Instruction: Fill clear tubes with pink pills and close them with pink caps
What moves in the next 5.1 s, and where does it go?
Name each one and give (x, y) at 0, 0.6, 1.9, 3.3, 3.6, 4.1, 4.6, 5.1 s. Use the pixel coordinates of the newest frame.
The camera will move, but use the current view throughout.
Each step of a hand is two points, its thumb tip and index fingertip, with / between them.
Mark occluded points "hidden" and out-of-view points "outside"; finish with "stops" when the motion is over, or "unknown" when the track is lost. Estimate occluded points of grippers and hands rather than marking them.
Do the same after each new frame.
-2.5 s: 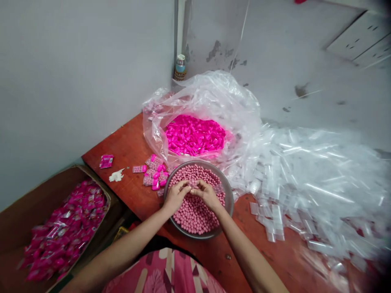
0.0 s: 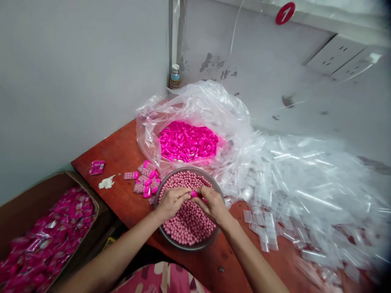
clear plastic tube: hidden hidden (201, 195) (179, 196) (184, 199) (188, 200) (178, 184) (177, 174)
left hand: (190, 194)/(196, 192) (185, 197)/(190, 191) (176, 203)/(180, 198) (172, 198)/(172, 187) (181, 198)/(184, 194) (185, 203)/(189, 196) (175, 185)/(180, 182) (177, 174)/(179, 171)
right hand: (194, 199)/(195, 196) (201, 197)/(197, 194) (202, 197)/(200, 197) (182, 200)/(181, 200) (187, 204)/(187, 195) (189, 206)/(187, 204) (203, 143)/(204, 143) (207, 150)/(207, 148)

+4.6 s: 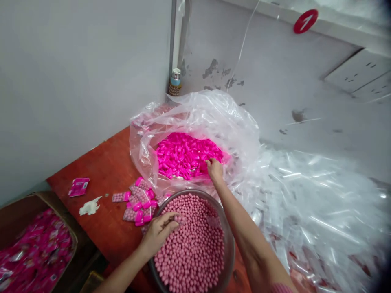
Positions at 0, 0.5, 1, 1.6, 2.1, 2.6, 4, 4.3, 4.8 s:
clear plastic tube: (179, 220) (179, 206) (201, 213) (195, 232) (190, 229) (183, 230) (119, 182) stops
pink cap: hidden hidden (213, 210) (201, 230) (202, 229) (188, 230) (111, 185) stops
clear plastic tube: (213, 221) (213, 221) hidden hidden hidden hidden (200, 228) (201, 228) (178, 220)
left hand: (176, 222)/(181, 215) (178, 207)/(180, 200) (204, 233)/(208, 224) (205, 262)/(212, 253) (195, 254)/(201, 241) (187, 245)/(195, 236) (200, 239)/(203, 222) (199, 244)/(204, 236) (164, 229)/(168, 218)
right hand: (206, 160)/(207, 159) (212, 170)/(211, 167) (221, 226)/(217, 218) (205, 264)/(199, 243) (221, 255)/(212, 243) (191, 239)/(183, 230) (207, 239)/(206, 231) (207, 230)/(204, 220) (179, 225)/(175, 227)

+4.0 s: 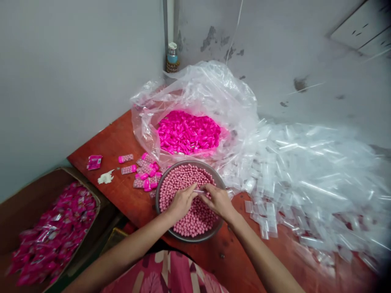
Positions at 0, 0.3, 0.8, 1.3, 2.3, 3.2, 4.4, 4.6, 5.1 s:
clear plastic tube: (199, 191) (199, 192) (178, 187) (187, 188) (187, 195) (177, 178) (173, 162) (180, 162) (187, 185)
pink cap: hidden hidden hidden hidden hidden hidden (194, 128) (186, 152) (193, 183)
left hand: (196, 193)/(199, 182) (195, 196)/(200, 192) (166, 186)/(169, 180) (184, 190)/(187, 185) (186, 193)/(190, 187) (173, 181)/(178, 178) (173, 165)/(176, 161) (179, 166)/(182, 161) (189, 186)/(195, 181)
right hand: (202, 194)/(202, 190) (203, 187)/(200, 182) (180, 188)/(177, 189) (187, 194)/(188, 187) (193, 197)/(190, 187) (201, 137)/(201, 136) (195, 130)/(194, 128) (190, 157)/(187, 153) (196, 187)/(192, 185)

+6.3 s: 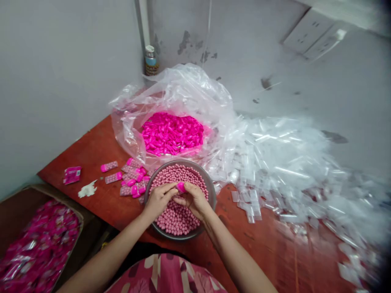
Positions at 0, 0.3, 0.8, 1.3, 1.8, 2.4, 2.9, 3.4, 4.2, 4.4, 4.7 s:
clear plastic tube: (176, 191) (138, 170) hidden hidden hidden hidden hidden hidden hidden hidden hidden
pink cap: (181, 187) (147, 169) (149, 174) hidden hidden hidden hidden hidden hidden hidden hidden
clear plastic tube: hidden (220, 189) (221, 190) (193, 195) (174, 189) (182, 194) (169, 188) (163, 181) (182, 182) (191, 192) (195, 199)
pink cap: hidden hidden hidden hidden hidden hidden hidden hidden (190, 180) (198, 189) (209, 195)
left hand: (177, 190)/(182, 183) (143, 176)/(141, 168) (189, 195)/(190, 184) (187, 202)/(192, 195) (156, 194)/(159, 186) (179, 197)/(183, 189) (167, 189)/(171, 184) (159, 182)/(163, 178) (181, 180)/(182, 174) (189, 193)/(190, 187) (192, 204)/(195, 196)
right hand: (185, 185)/(180, 185) (225, 190)/(223, 187) (225, 192)/(227, 191) (195, 195)/(192, 189) (174, 191)/(171, 189) (187, 199)/(183, 189) (186, 160)/(185, 159) (186, 138)/(188, 136) (191, 189)/(188, 183) (199, 194)/(197, 184) (210, 203)/(207, 189)

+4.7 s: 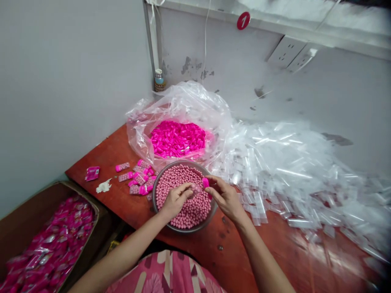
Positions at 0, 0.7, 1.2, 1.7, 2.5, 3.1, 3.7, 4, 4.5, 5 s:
clear plastic tube: (195, 188) (193, 200) (185, 192) (181, 193) hidden hidden hidden hidden hidden hidden
pink cap: (205, 182) (198, 199) (195, 190) (187, 192) hidden hidden hidden hidden hidden hidden
clear plastic tube: hidden hidden hidden hidden hidden hidden (219, 199) (229, 202) (199, 189) (178, 187)
left hand: (192, 191)/(195, 185) (196, 200)/(202, 200) (187, 191)/(191, 185) (182, 193)/(189, 188) (154, 174)/(156, 169) (158, 178)/(159, 171) (151, 188)/(146, 178) (146, 179)/(143, 171) (174, 194)/(178, 186) (164, 188)/(166, 180)
right hand: (206, 189)/(204, 177) (203, 204)/(196, 197) (206, 192)/(202, 188) (188, 188)/(186, 187) (190, 162)/(189, 161) (203, 141)/(203, 141) (217, 202)/(217, 198) (229, 205)/(230, 204) (200, 189)/(198, 189) (180, 189)/(179, 188)

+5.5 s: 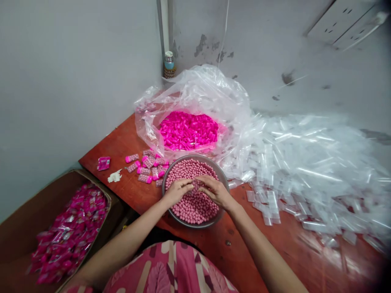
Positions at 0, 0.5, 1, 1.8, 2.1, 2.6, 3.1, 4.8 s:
clear plastic tube: (195, 185) (185, 179) (179, 173) (186, 168) (191, 182) (200, 189) (193, 185) hidden
pink cap: hidden hidden hidden (192, 160) (195, 178) (206, 186) (197, 176) hidden
left hand: (193, 186)/(196, 182) (183, 178)/(185, 175) (176, 175)/(180, 172) (183, 170)/(186, 166) (194, 182)/(198, 184) (203, 191)/(204, 197) (195, 181)/(197, 175) unknown
right hand: (201, 189)/(196, 180) (198, 176)/(198, 174) (196, 137)/(201, 137) (194, 165)/(191, 162) (200, 183)/(199, 183) (209, 193)/(201, 172) (193, 193)/(198, 171) (235, 182)/(235, 187)

